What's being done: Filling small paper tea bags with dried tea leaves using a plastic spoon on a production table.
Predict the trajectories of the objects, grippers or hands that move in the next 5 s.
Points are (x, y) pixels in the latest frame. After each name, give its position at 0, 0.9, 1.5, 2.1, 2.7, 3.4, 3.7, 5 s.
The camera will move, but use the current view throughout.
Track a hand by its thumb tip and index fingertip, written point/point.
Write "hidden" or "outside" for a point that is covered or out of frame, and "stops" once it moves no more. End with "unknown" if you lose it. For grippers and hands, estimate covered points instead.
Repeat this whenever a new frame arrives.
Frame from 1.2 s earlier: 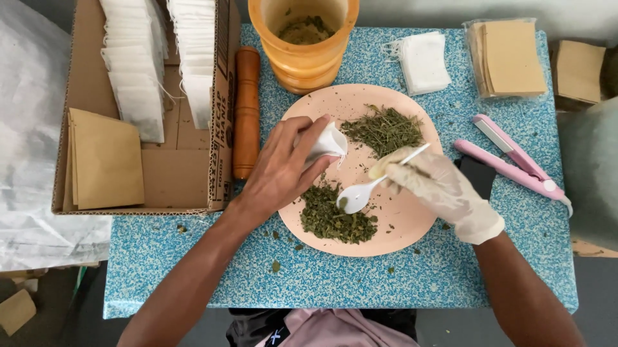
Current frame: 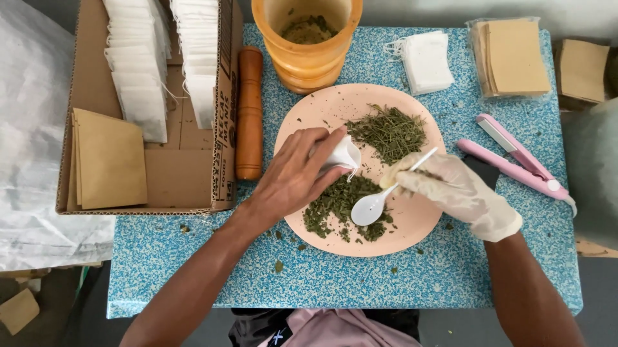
white plastic spoon: (387, 191) (411, 178) (416, 173) (398, 180) (422, 149) (391, 187) (393, 186) (397, 167)
white paper tea bag: (343, 154) (318, 130) (307, 126) (342, 154) (351, 167) (348, 161) (349, 162) (342, 156)
left hand: (343, 171)/(346, 132) (321, 143)/(311, 107) (317, 136)/(303, 103) (343, 172)/(343, 133) (356, 184)/(355, 144) (357, 178)/(348, 136) (362, 187)/(347, 132) (347, 175)/(347, 130)
right hand: (398, 181)/(385, 179) (420, 155)/(406, 170) (424, 151)/(414, 164) (411, 158)/(399, 168) (453, 129)/(435, 135) (398, 200)/(392, 179) (398, 193)/(390, 176) (417, 150)/(401, 158)

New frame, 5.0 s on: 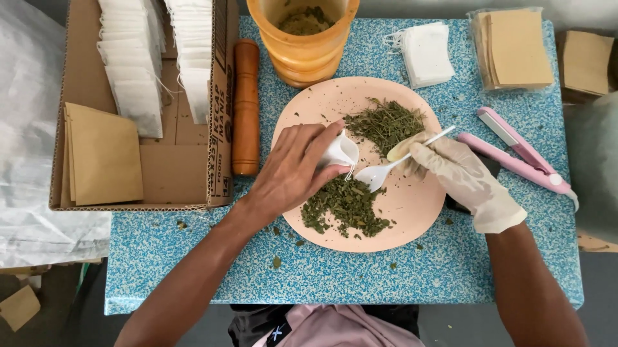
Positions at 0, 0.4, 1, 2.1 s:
white plastic spoon: (396, 163) (403, 157) (431, 143) (392, 195)
white paper tea bag: (339, 151) (341, 152) (345, 166) (345, 160)
left hand: (345, 171)/(344, 125) (348, 174)/(344, 126) (356, 186)/(350, 139) (350, 176)/(344, 134)
right hand: (416, 145)/(400, 154) (424, 136)/(408, 146) (461, 125)/(445, 133) (396, 198)/(383, 176)

